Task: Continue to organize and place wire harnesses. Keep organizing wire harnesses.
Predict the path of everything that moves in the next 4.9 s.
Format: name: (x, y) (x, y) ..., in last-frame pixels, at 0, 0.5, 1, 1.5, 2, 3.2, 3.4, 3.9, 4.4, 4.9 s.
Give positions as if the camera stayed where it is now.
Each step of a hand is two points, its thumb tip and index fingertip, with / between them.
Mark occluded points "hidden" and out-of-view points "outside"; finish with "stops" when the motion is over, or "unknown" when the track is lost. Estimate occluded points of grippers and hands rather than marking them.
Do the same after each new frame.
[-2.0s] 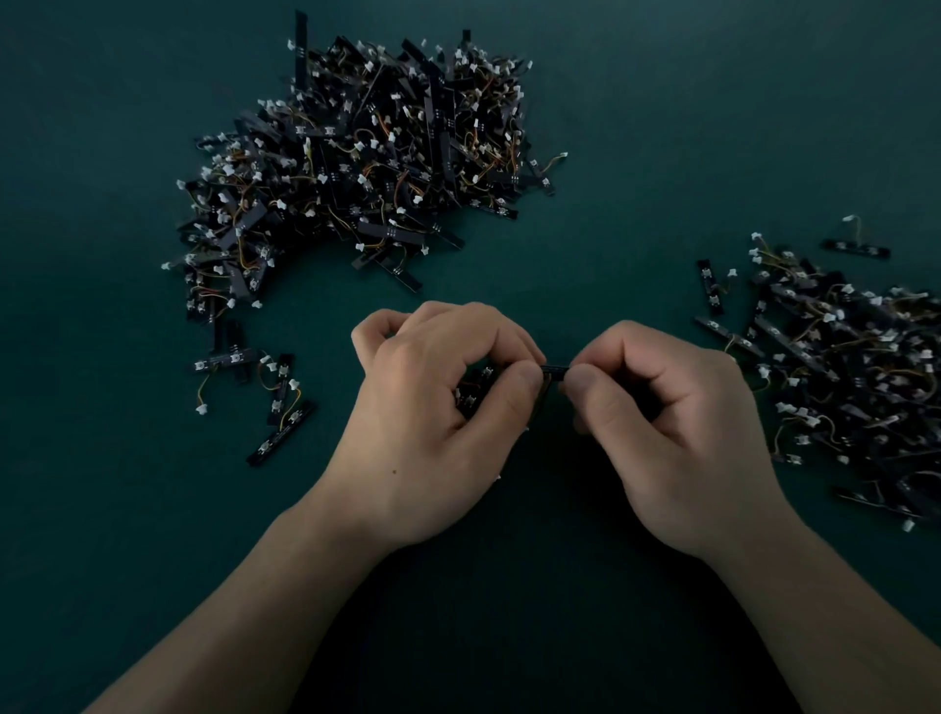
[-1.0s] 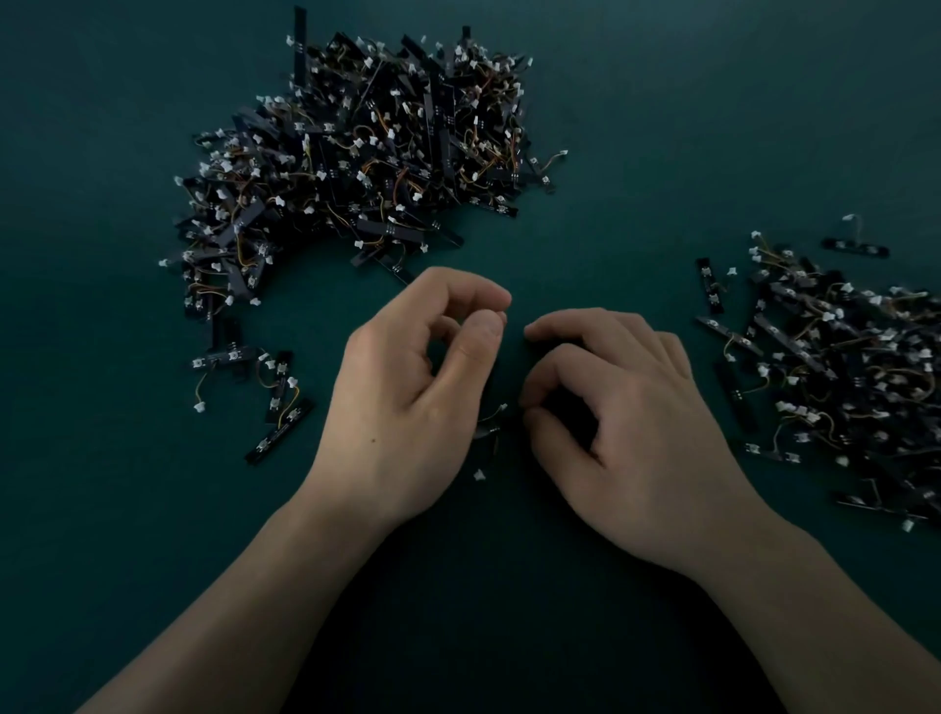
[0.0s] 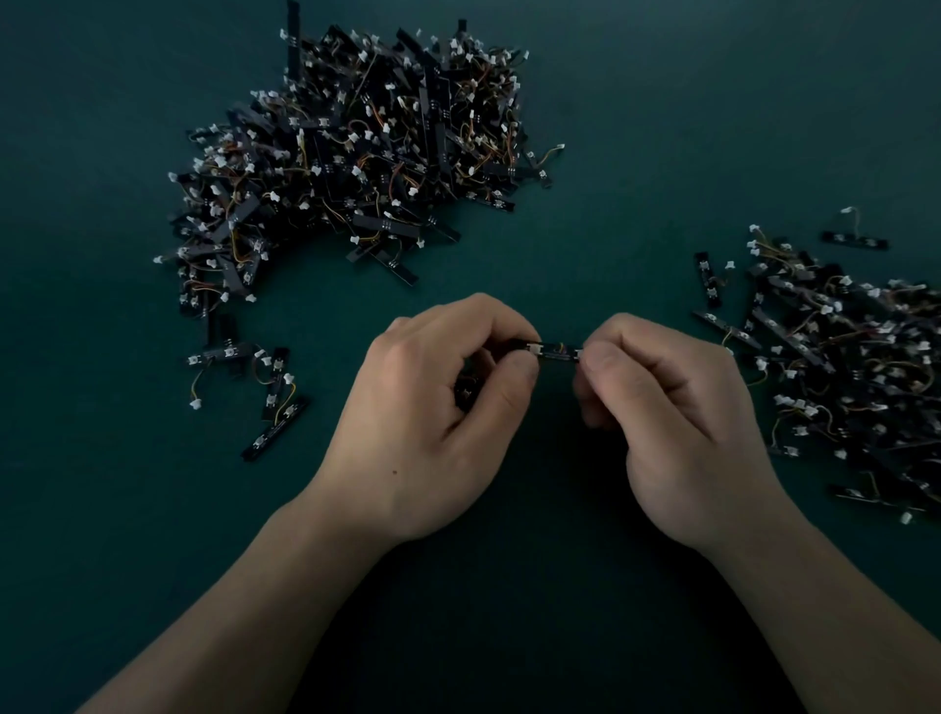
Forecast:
black strip wire harness: (553, 352) (548, 352) (547, 368) (547, 371) (547, 387) hidden hidden hidden hidden hidden
black strip wire harness: hidden hidden hidden hidden hidden hidden hidden (544, 354) (609, 348) (554, 361)
black strip wire harness: hidden hidden hidden hidden hidden hidden hidden (545, 382) (588, 512) (588, 512)
left hand: (521, 343)/(527, 362) (517, 341)/(522, 364) (514, 354)/(506, 393) (512, 356)/(501, 396) (517, 358)/(507, 394) (486, 309)/(514, 304) (494, 313)/(521, 313) (514, 323)/(516, 365) (500, 363)/(524, 385) (527, 349)/(528, 368)
right hand: (594, 343)/(588, 409) (589, 345)/(566, 392) (574, 364)/(577, 421) (573, 364)/(575, 422) (564, 389)/(608, 455) (515, 426)/(506, 403) (519, 410)/(518, 402) (568, 348)/(576, 333) (642, 320)/(629, 293) (570, 360)/(572, 317)

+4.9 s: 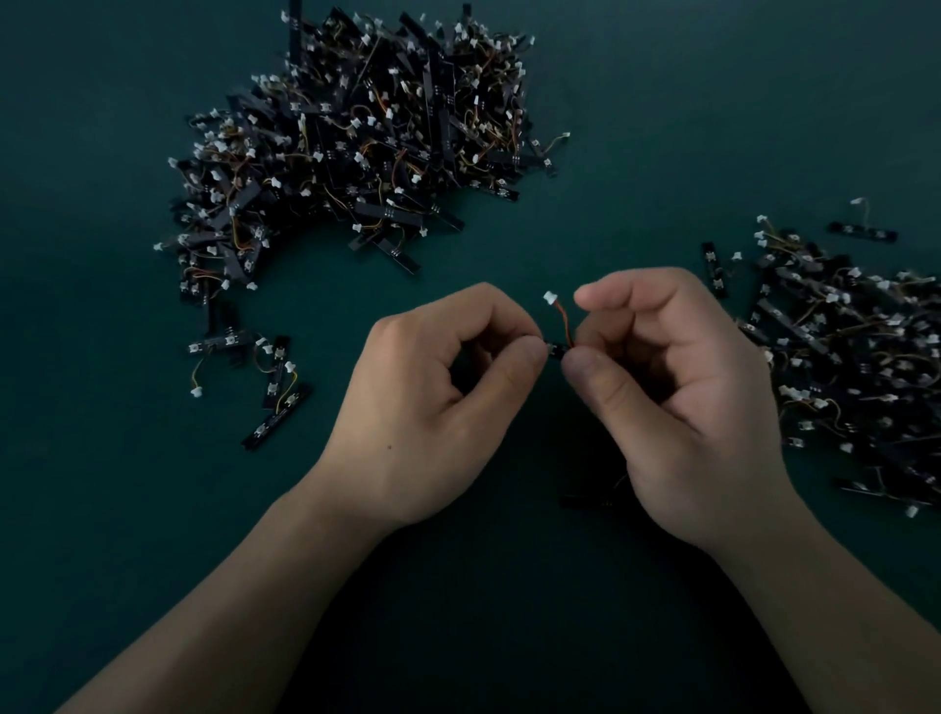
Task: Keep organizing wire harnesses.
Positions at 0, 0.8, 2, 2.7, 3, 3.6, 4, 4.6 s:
black strip wire harness: (559, 350) (553, 347) (560, 391) hidden hidden hidden hidden hidden
black strip wire harness: (591, 502) (591, 502) hidden (604, 442) (578, 340) (574, 334) (573, 335) (559, 351)
left hand: (531, 338)/(532, 357) (520, 344)/(505, 370) (535, 362)/(518, 383) (592, 438)/(580, 435) (545, 333)/(537, 327) (549, 342)/(543, 327) (540, 326)/(537, 302) (528, 335)/(509, 382)
right hand: (574, 349)/(578, 306) (581, 339)/(581, 401) (578, 394)/(639, 454) (636, 306)/(609, 292) (624, 307)/(579, 355) (549, 373)/(566, 356) (609, 316)/(591, 370) (580, 341)/(569, 377)

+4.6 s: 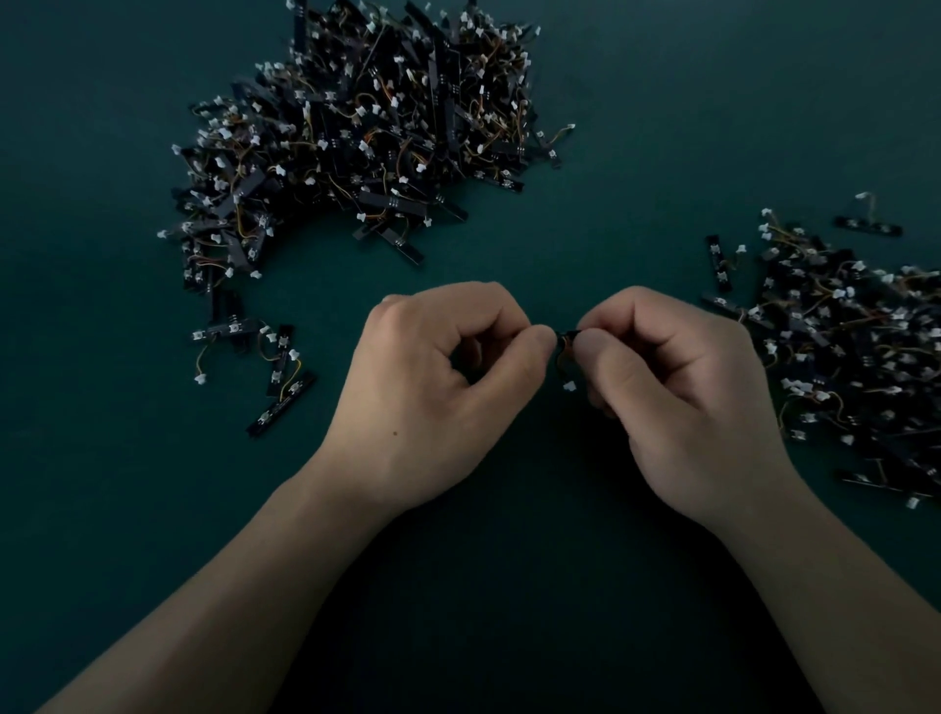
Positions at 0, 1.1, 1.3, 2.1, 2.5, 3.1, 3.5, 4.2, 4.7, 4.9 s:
black strip wire harness: (565, 340) (559, 358) (566, 364) (553, 366) hidden hidden hidden hidden hidden hidden
black strip wire harness: hidden hidden hidden hidden hidden (563, 350) (558, 340) (557, 328) (544, 336) (545, 340)
left hand: (533, 324)/(514, 371) (524, 341)/(508, 382) (531, 347)/(507, 389) (520, 321)/(520, 372) (434, 254)/(481, 311) (501, 293)/(510, 357) (530, 328)/(536, 349) (515, 319)/(522, 349) (529, 337)/(523, 361) (527, 339)/(518, 361)
right hand: (585, 330)/(574, 366) (576, 353)/(587, 394) (582, 358)/(597, 400) (571, 374)/(622, 429) (506, 421)/(462, 366) (573, 355)/(553, 343) (575, 349)/(546, 296) (604, 309)/(580, 371) (588, 319)/(573, 370) (574, 332)/(570, 375)

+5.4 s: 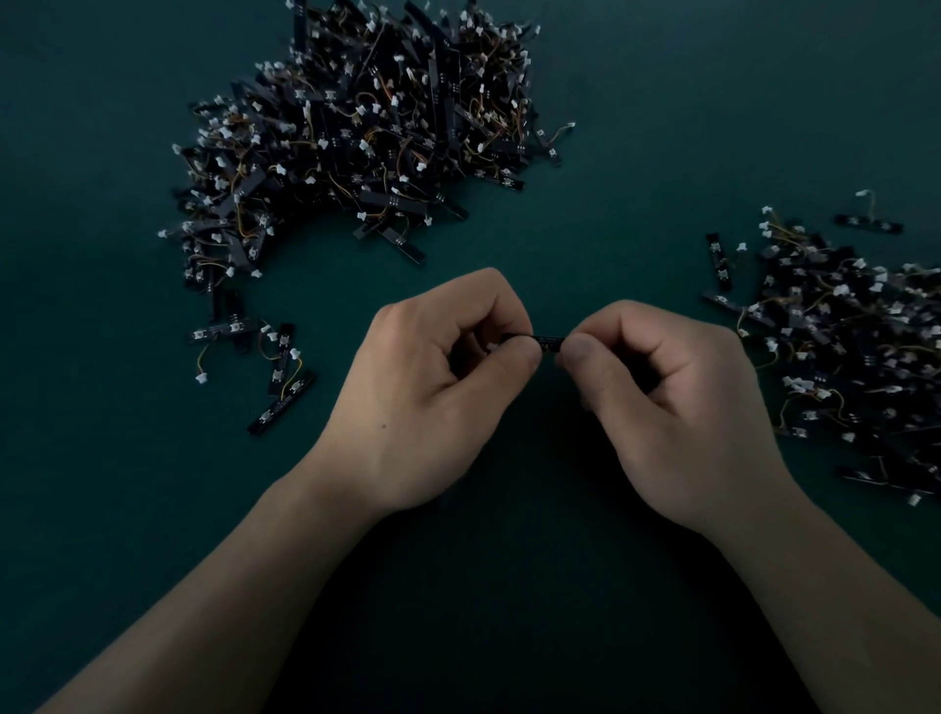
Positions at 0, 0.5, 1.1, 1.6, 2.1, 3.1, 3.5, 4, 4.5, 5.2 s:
black strip wire harness: (545, 343) (546, 346) (548, 351) (552, 359) (603, 290) hidden hidden hidden hidden hidden
black strip wire harness: (461, 476) (461, 476) (461, 476) (461, 476) (461, 476) (541, 364) (576, 315) (542, 320) (548, 328) (553, 345)
left hand: (523, 343)/(516, 365) (520, 341)/(517, 364) (525, 343)/(517, 367) (527, 347)/(519, 371) (499, 288)/(532, 262) (488, 289)/(529, 310) (503, 290)/(540, 338) (562, 329)/(534, 338) (546, 335)/(539, 344) (524, 339)/(519, 381)
right hand: (569, 336)/(570, 380) (566, 342)/(570, 384) (566, 348)/(578, 393) (562, 355)/(591, 407) (617, 328)/(607, 398) (491, 444)/(494, 422) (597, 314)/(593, 320) (578, 334)/(561, 321) (568, 334)/(548, 336) (583, 331)/(585, 396)

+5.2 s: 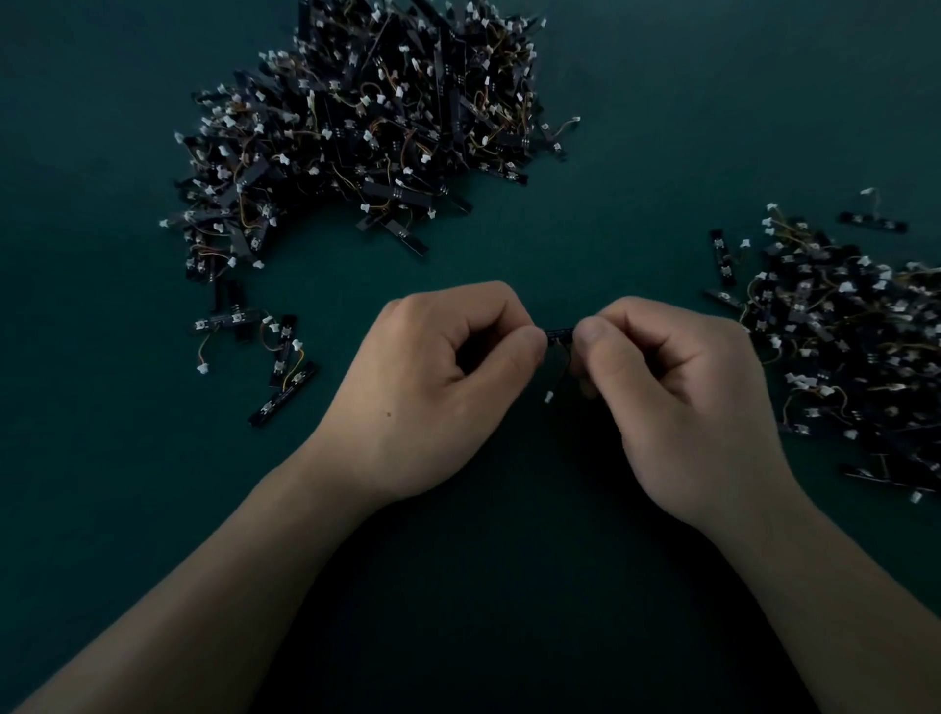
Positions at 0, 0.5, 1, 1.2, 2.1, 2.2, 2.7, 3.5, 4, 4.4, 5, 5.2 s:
black strip wire harness: (559, 336) (549, 346) (554, 351) (554, 356) hidden hidden hidden hidden hidden hidden hidden hidden
black strip wire harness: hidden hidden hidden hidden hidden hidden hidden (557, 342) (568, 329) (566, 313) (551, 331) (555, 336)
left hand: (528, 332)/(522, 374) (516, 331)/(508, 375) (515, 334)/(511, 376) (514, 333)/(509, 377) (481, 302)/(438, 181) (471, 303)/(442, 205) (461, 356)/(493, 226) (533, 330)/(539, 352) (525, 311)/(530, 310) (525, 306)/(524, 288) (519, 331)/(518, 358) (518, 326)/(513, 365)
right hand: (587, 325)/(588, 390) (570, 331)/(571, 403) (581, 335)/(588, 408) (580, 344)/(578, 413) (576, 335)/(543, 315) (586, 328)/(550, 316) (531, 372)/(532, 277) (568, 331)/(565, 308) (618, 298)/(582, 369) (617, 300)/(588, 331) (586, 327)/(578, 377) (579, 334)/(576, 386)

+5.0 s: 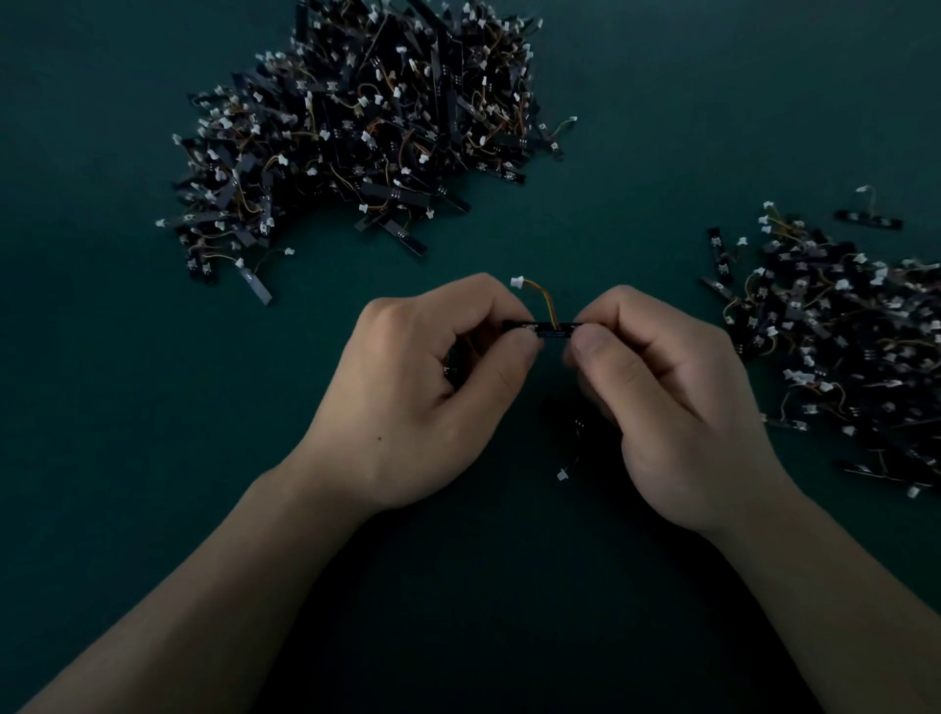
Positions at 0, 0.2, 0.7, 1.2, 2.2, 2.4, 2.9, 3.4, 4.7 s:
black strip wire harness: (550, 330) (554, 335) (551, 345) (552, 350) (553, 326) (651, 243) hidden hidden hidden
black strip wire harness: (576, 424) (576, 424) (576, 424) (576, 424) (576, 424) (576, 424) (578, 427) (552, 342) (558, 321)
left hand: (518, 330)/(517, 357) (517, 325)/(512, 364) (518, 330)/(512, 370) (518, 333)/(500, 376) (464, 371)/(527, 323) (509, 387)/(550, 365) (576, 429)/(565, 418) (560, 341)/(542, 322) (517, 318)/(526, 339)
right hand: (585, 326)/(577, 376) (578, 333)/(575, 385) (574, 338)/(583, 397) (577, 341)/(580, 398) (587, 340)/(618, 422) (653, 287)/(594, 309) (651, 291)/(608, 283) (603, 299)/(582, 382) (610, 310)/(568, 350)

